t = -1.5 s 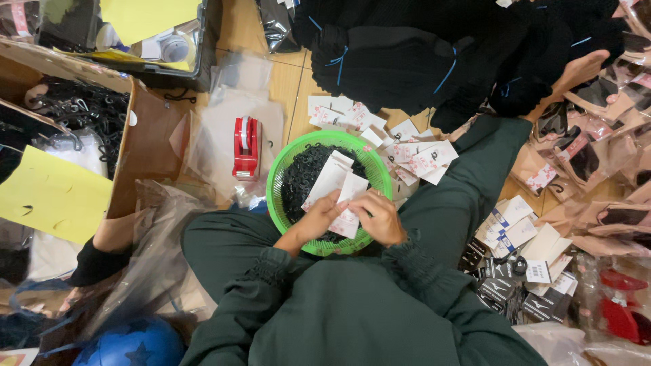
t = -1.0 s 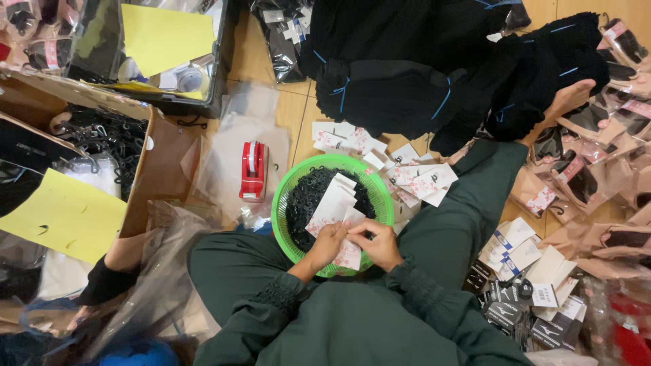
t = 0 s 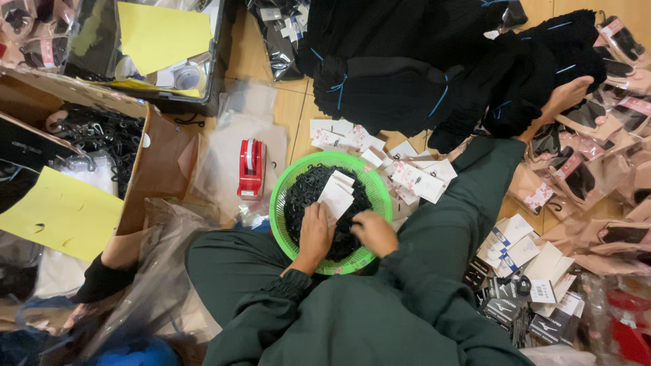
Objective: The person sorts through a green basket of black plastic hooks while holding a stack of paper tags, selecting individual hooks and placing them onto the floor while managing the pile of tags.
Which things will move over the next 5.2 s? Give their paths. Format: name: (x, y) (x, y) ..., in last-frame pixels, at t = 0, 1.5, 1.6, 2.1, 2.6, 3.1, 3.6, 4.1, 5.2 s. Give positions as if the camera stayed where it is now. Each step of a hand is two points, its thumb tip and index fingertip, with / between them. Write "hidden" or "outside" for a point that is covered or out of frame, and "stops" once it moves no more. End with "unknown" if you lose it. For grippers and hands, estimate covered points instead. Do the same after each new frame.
white floral paper tag: (332, 204) (349, 223) (351, 226) (418, 191) stops
white floral paper tag: hidden hidden hidden (335, 209) (333, 209) (345, 219) (348, 227) (421, 172) (421, 172)
white floral paper tag: hidden hidden hidden hidden hidden hidden hidden (335, 206) (351, 217)
small black plastic hook: hidden hidden hidden hidden hidden (343, 218) (346, 224) (422, 171) (422, 171)
left hand: (336, 228)/(324, 204) (345, 228)/(346, 220) (346, 226)/(350, 217) (336, 229)/(327, 206) (338, 224)/(324, 203) (335, 218)/(339, 220) (343, 220)/(350, 222) (335, 235)/(322, 209) (343, 225)/(342, 221)
right hand: (353, 229)/(355, 219) (346, 225)/(344, 221) (346, 226)/(346, 221) (365, 209)/(365, 207) (361, 221)/(358, 214) (344, 220)/(344, 215) (347, 224)/(349, 221) (361, 232)/(361, 225) (351, 218)/(351, 212)

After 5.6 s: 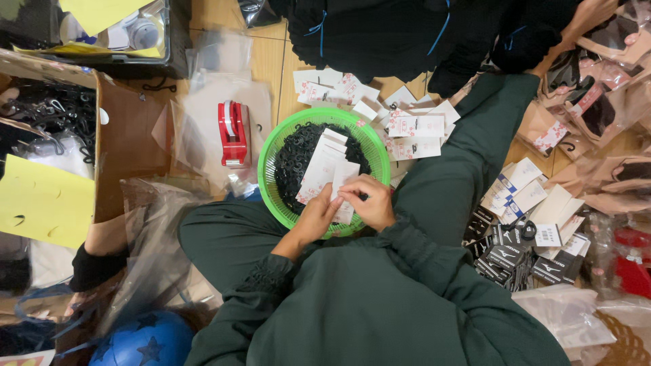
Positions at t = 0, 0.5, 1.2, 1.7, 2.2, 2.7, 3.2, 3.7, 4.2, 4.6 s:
white floral paper tag: (344, 191) (414, 138) stops
white floral paper tag: hidden (324, 172) (329, 181) (332, 181) (340, 184) (413, 122) stops
white floral paper tag: hidden hidden hidden hidden hidden (336, 180) (326, 181) (335, 183) (337, 186) (342, 194)
left hand: (343, 196)/(344, 186) (330, 200)/(316, 176) (324, 201)/(311, 182) (316, 184)/(315, 186) (339, 191)/(341, 175) (331, 186)/(324, 177) (318, 182)/(313, 187) (329, 187)/(329, 187) (331, 188)/(334, 185) (336, 192)/(345, 189)
right hand: (340, 191)/(341, 189) (366, 163)/(369, 161) (351, 208)/(352, 201) (347, 190)/(346, 182) (335, 185)/(335, 183) (374, 154)/(379, 149) (340, 195)/(335, 190) (343, 177)/(341, 173) (338, 183)/(340, 180) (340, 190)/(346, 187)

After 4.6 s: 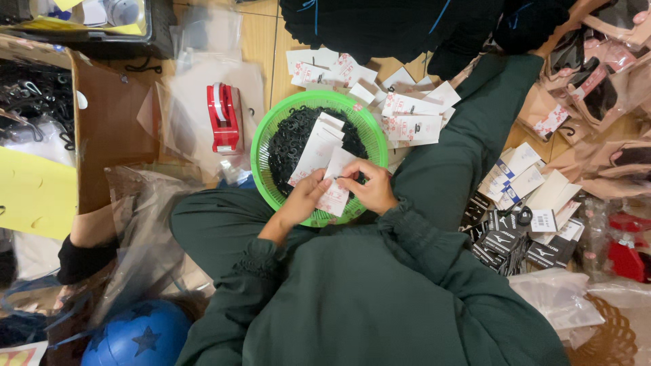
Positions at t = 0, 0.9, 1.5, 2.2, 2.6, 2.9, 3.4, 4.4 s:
white floral paper tag: (338, 181) (410, 115) (410, 115) (410, 115) (410, 115) hidden hidden hidden
white floral paper tag: hidden (319, 157) (312, 171) (336, 185) (343, 201) (432, 130) hidden hidden
left hand: (332, 181)/(341, 177) (318, 181)/(309, 161) (316, 174)/(309, 170) (335, 192)/(332, 183) (339, 202)/(343, 189) (326, 185)/(312, 172) (321, 194)/(304, 171) (321, 195)/(303, 173)
right hand: (336, 178)/(343, 175) (348, 188)/(344, 182) (352, 174)/(350, 170) (340, 189)/(337, 185) (342, 199)/(343, 195) (377, 161)/(381, 155) (343, 191)/(340, 185) (344, 189)/(342, 183)

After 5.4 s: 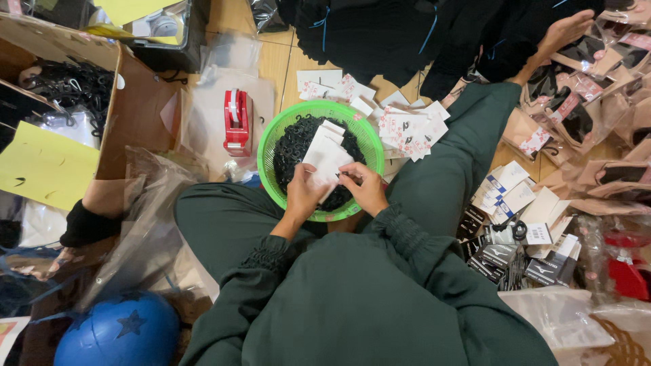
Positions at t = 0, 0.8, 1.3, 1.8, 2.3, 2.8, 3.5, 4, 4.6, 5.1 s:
white floral paper tag: (329, 172) (341, 183) (424, 136) stops
white floral paper tag: hidden hidden (323, 162) (319, 164) (331, 175) (318, 177) (320, 179) (324, 183) (334, 180) (346, 176)
left hand: (329, 186)/(312, 171) (339, 195)/(340, 173) (325, 193)/(310, 169) (319, 193)/(303, 177) (326, 184)/(324, 184) (317, 182)/(315, 177) (318, 183)/(316, 180) (317, 185)/(318, 186) (332, 186)/(334, 181) (334, 178)/(339, 168)
right hand: (341, 177)/(340, 169) (335, 184)/(335, 180) (359, 157)/(359, 154) (344, 185)/(343, 181) (348, 176)/(343, 171) (354, 180)/(350, 173) (355, 176)/(356, 177) (345, 174)/(340, 169) (338, 181)/(337, 176) (345, 170)/(344, 167)

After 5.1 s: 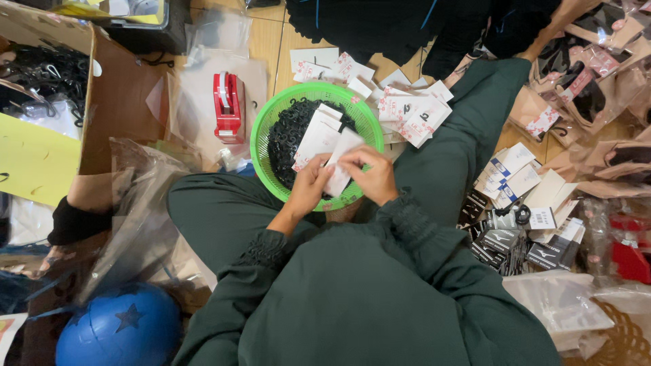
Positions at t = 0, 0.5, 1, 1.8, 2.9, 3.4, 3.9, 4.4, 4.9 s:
white floral paper tag: (343, 163) (406, 108) (406, 108) (406, 108) hidden hidden hidden hidden hidden
white floral paper tag: hidden (319, 145) (317, 148) (334, 162) (419, 111) stops
white floral paper tag: hidden hidden hidden hidden (317, 145) (317, 147) (316, 153) (314, 160) (331, 166)
small black plastic hook: hidden hidden hidden (335, 163) (417, 111) stops
left hand: (330, 167)/(335, 156) (319, 177)/(304, 150) (320, 175)/(301, 154) (332, 168)/(331, 166) (319, 177)/(301, 149) (317, 174)/(303, 152) (311, 163)/(306, 167) (311, 169)/(311, 161) (328, 175)/(330, 166)
right hand: (341, 159)/(340, 156) (350, 177)/(348, 170) (343, 169)/(341, 166) (337, 164)/(338, 156) (343, 177)/(341, 169) (342, 181)/(341, 173) (343, 183)/(343, 180) (346, 179)/(346, 179) (337, 163)/(333, 159)

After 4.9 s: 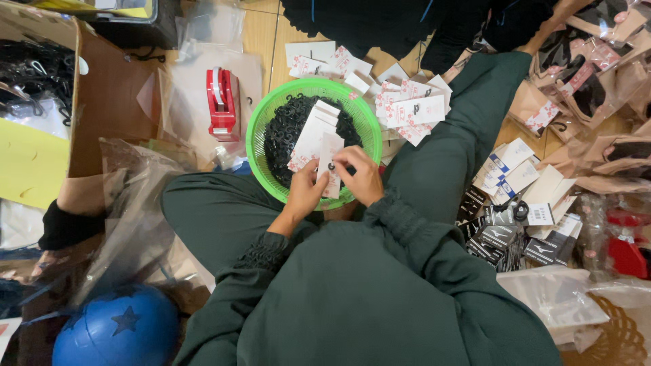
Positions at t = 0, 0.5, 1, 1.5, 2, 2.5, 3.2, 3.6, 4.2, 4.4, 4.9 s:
white floral paper tag: (330, 166) (329, 170) (348, 149) (406, 98) (406, 98) (406, 98) (406, 98) (406, 98) (406, 98) hidden hidden
white floral paper tag: hidden hidden hidden (314, 143) (315, 147) (329, 159) (328, 163) (333, 163) (371, 126) (409, 99) (409, 99)
small black plastic hook: (332, 166) (329, 168) (365, 134) (405, 95) (405, 95) (405, 95) (405, 95) (405, 95) (405, 95) hidden hidden
left hand: (327, 175)/(329, 165) (323, 171)/(326, 168) (321, 160)/(325, 150) (315, 174)/(302, 148) (316, 164)/(302, 153) (320, 164)/(325, 159) (320, 167)/(326, 163) (331, 172)/(333, 157) (320, 161)/(319, 152) (320, 170)/(303, 147) (317, 172)/(301, 146)
right hand: (336, 163)/(332, 159) (333, 168)/(331, 165) (352, 145)/(351, 145) (341, 179)/(340, 171) (347, 172)/(343, 170) (334, 162)/(326, 154) (334, 164)/(330, 156) (336, 165)/(335, 162) (362, 133)/(368, 128) (354, 134)/(356, 131) (339, 172)/(338, 170)

